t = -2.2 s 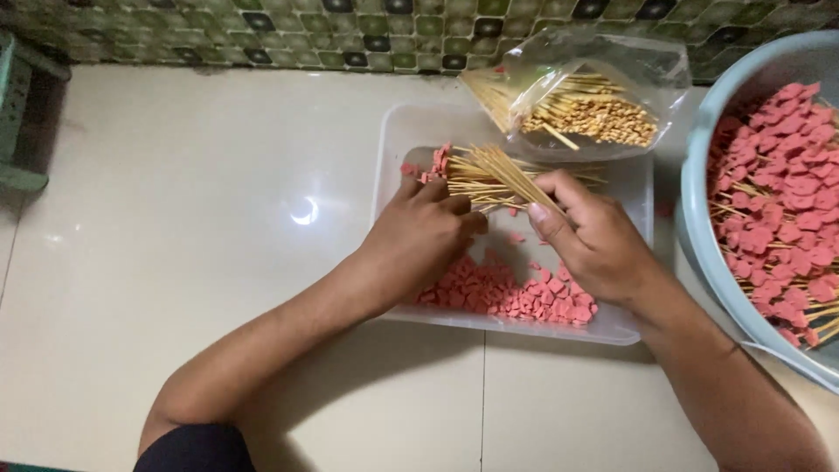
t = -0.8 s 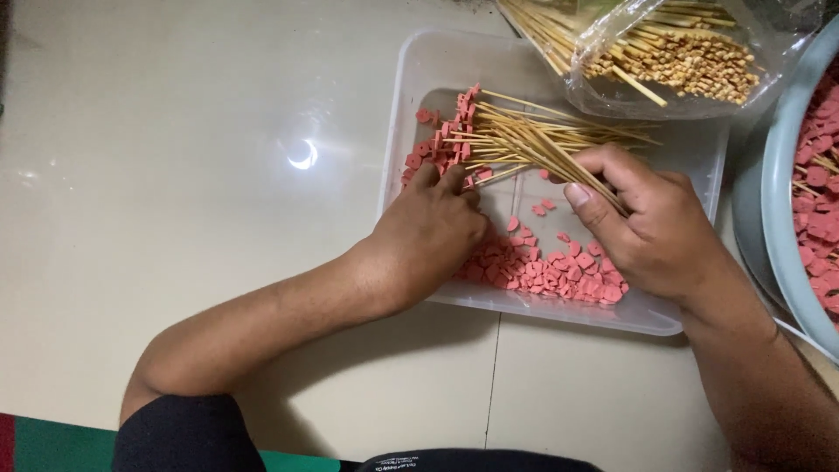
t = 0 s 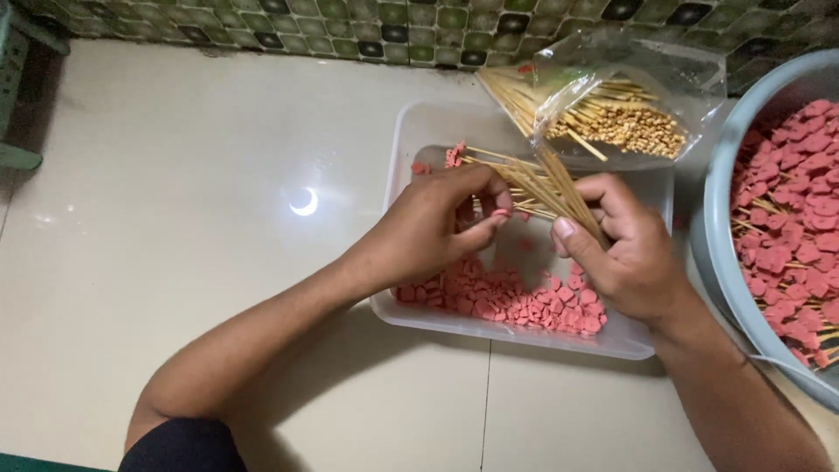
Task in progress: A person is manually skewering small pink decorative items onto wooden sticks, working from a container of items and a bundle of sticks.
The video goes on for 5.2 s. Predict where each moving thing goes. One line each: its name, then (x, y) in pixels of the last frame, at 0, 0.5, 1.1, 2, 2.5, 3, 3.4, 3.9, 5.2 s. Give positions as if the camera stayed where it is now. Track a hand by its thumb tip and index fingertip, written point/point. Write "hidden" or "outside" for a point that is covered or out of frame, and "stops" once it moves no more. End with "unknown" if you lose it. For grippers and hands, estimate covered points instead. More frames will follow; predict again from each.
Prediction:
bundle of wooden sticks: (572, 199) (572, 184) (567, 179) (569, 180) (571, 181) (561, 182) (596, 169) (557, 172) (530, 209)
small pink flower piece: (501, 212) (479, 177) (479, 148) (488, 149) (497, 152) (486, 163) hidden hidden hidden
left hand: (500, 219)/(500, 221) (479, 185)/(481, 169) (479, 158)/(477, 138) (485, 171)/(482, 152) (490, 172)/(492, 158) (506, 169)/(489, 175) (452, 155)/(473, 180) (461, 161)/(459, 170) (423, 256)/(433, 252)
right hand: (558, 227)/(556, 208) (565, 199)/(558, 192) (559, 207)/(551, 204) (560, 203)/(555, 199) (563, 207)/(557, 202) (560, 205)/(556, 215) (590, 189)/(583, 184) (562, 204)/(565, 198) (537, 227)/(520, 218)

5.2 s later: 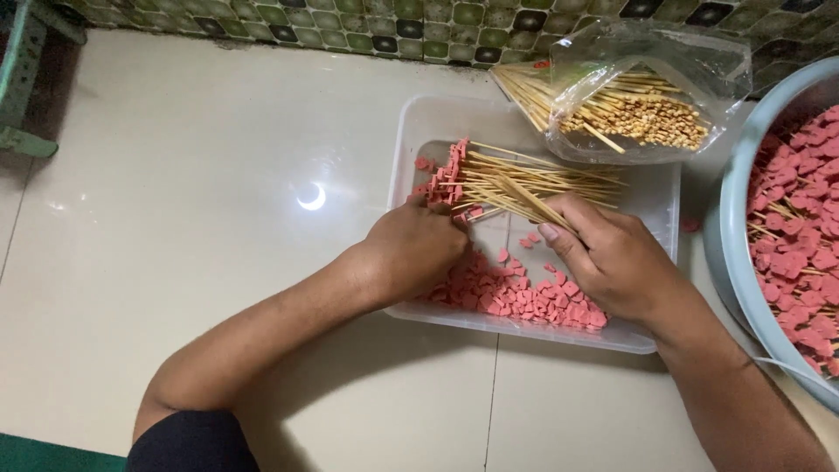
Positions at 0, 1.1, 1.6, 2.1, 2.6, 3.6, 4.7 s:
bundle of wooden sticks: (540, 208) (598, 190) (597, 190) (595, 191) (599, 191) (592, 196) (591, 177)
small pink flower piece: hidden (506, 166) (496, 154) (496, 157) (513, 146) (507, 172) hidden
left hand: (431, 253)/(441, 249) (503, 176)/(507, 150) (491, 169)/(491, 148) (490, 169)/(494, 149) (496, 172)/(508, 145) (493, 168)/(513, 159) (479, 182)/(474, 185)
right hand: (546, 227)/(530, 217) (582, 211)/(583, 194) (579, 216)/(581, 201) (580, 219)/(582, 205) (583, 211)/(586, 199) (576, 219)/(578, 202) (595, 200)/(591, 204)

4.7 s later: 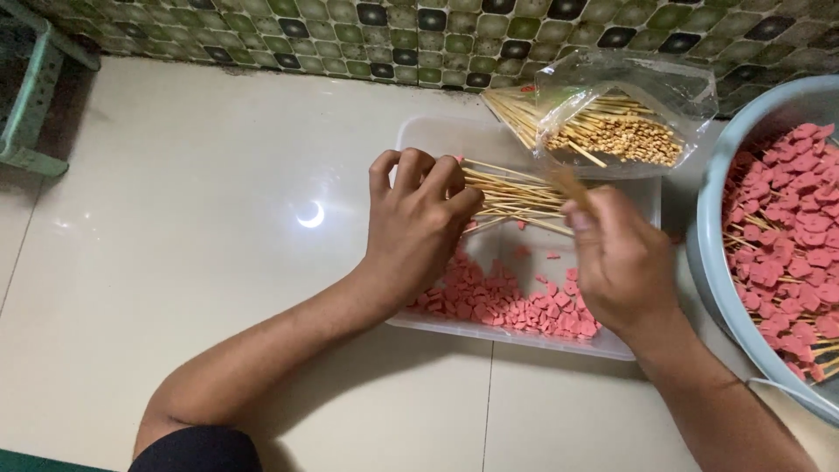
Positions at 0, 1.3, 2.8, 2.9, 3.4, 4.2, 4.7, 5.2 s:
bundle of wooden sticks: (574, 191) (526, 223) (561, 215) (561, 213) (561, 214) (561, 214) (560, 217) (561, 198)
left hand: (469, 197)/(465, 200) (429, 250)/(438, 260) (481, 184)/(481, 171) (480, 183)/(480, 172) (478, 181)/(477, 173) (487, 187)/(484, 188) (492, 193)/(484, 170) (503, 197)/(492, 201)
right hand: (578, 213)/(576, 216) (535, 249)/(527, 227) (551, 233)/(547, 213) (551, 233)/(546, 215) (553, 232)/(548, 213) (553, 234)/(547, 214) (552, 236)/(546, 215) (557, 220)/(545, 221)

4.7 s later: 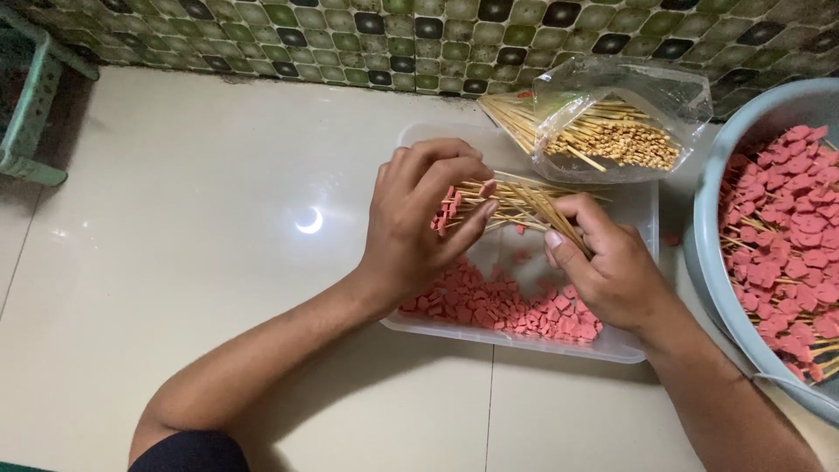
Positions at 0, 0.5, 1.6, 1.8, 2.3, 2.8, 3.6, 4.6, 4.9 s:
bundle of wooden sticks: (560, 220) (560, 202) (554, 200) (562, 199) (591, 177) (581, 186) (588, 189) (581, 212) (578, 211)
left hand: (493, 198)/(485, 175) (503, 202)/(493, 206) (457, 189)/(475, 158) (469, 209)/(486, 188) (534, 294)/(544, 289) (546, 310)/(555, 300) (538, 274)/(546, 267) (505, 193)/(513, 171) (506, 191)/(511, 169)
right hand: (552, 239)/(545, 219) (557, 224)/(544, 225) (559, 215)/(557, 215) (564, 220)/(554, 216) (591, 201)/(567, 187) (584, 212)/(555, 216) (584, 214)/(560, 213) (572, 230)/(563, 216) (570, 232)/(561, 219)

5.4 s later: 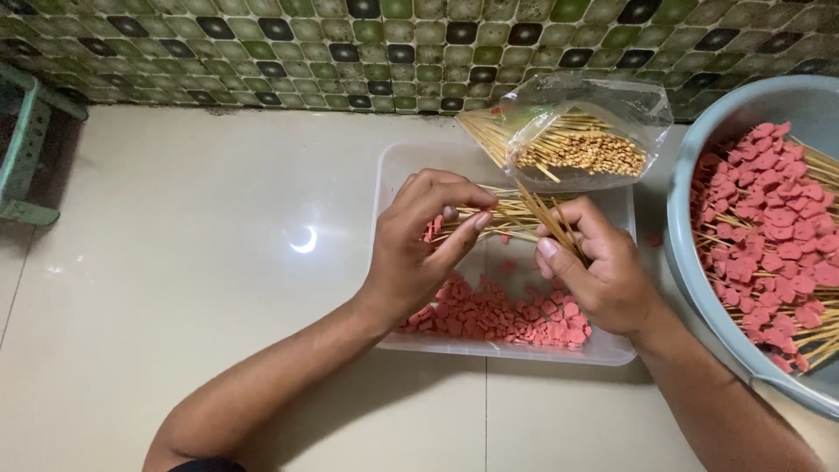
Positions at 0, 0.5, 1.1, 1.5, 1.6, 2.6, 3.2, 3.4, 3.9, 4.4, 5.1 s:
bundle of wooden sticks: (552, 224) (550, 217) (533, 223) (571, 212) (590, 226) (519, 226) (534, 209) (540, 201) (534, 202) (530, 213) (530, 216)
left hand: (489, 216)/(492, 198) (477, 206)/(481, 188) (490, 234)/(504, 236) (463, 233)/(468, 237) (457, 235)/(462, 236) (449, 219)/(459, 190) (476, 291)/(486, 270) (498, 311)/(496, 305) (537, 311)/(562, 304) (549, 329)/(557, 320) (539, 320)/(558, 319)
right hand: (545, 242)/(537, 231) (547, 236)/(536, 228) (536, 237)/(514, 235) (564, 222)/(542, 214) (580, 226)/(560, 217) (536, 249)/(508, 228) (539, 224)/(520, 225) (545, 217)/(521, 220) (538, 225)/(520, 220) (532, 229)/(515, 228) (533, 231)/(515, 229)

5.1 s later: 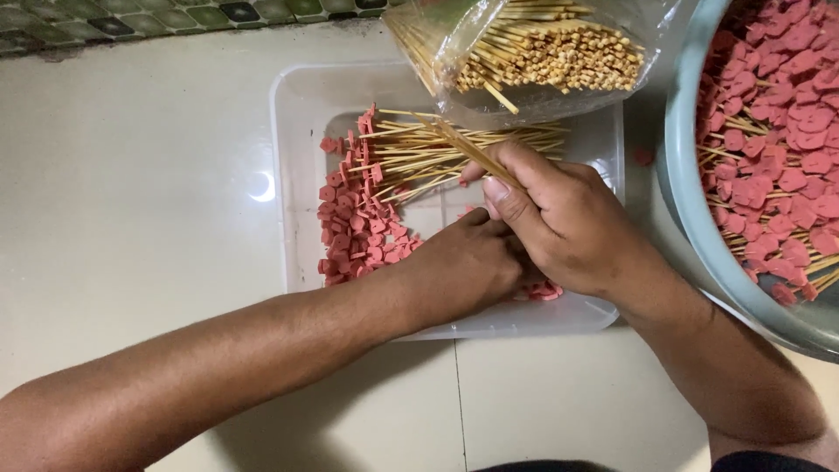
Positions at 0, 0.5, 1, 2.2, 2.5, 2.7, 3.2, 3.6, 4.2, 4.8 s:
bundle of wooden sticks: (486, 161) (500, 145) (526, 156) (545, 171) (540, 170) (543, 169) (545, 170) (547, 169) (548, 169) (529, 172)
small pink flower piece: hidden hidden (451, 193) (411, 169) (400, 165) (404, 165) (410, 163) (413, 168) (442, 151) (414, 158)
single wooden stick: hidden hidden hidden (491, 168) (480, 166) (483, 167) (484, 170) (485, 171) (488, 177) (468, 173)
left hand: (513, 273)/(535, 268) (499, 264)/(504, 263) (452, 206)/(458, 191) (408, 179)/(405, 150) (406, 178)/(393, 145) (410, 178)/(397, 140) (410, 174)/(405, 133) (419, 180)/(418, 132) (397, 185)/(373, 119) (458, 227)/(483, 188)
right hand: (491, 184)/(469, 180) (500, 177)/(490, 151) (519, 177)/(511, 160) (533, 189)/(507, 169) (533, 191)/(503, 173) (535, 191)/(505, 176) (535, 192)/(504, 180) (537, 192)/(507, 179) (534, 190)/(501, 177) (526, 183)/(486, 180)

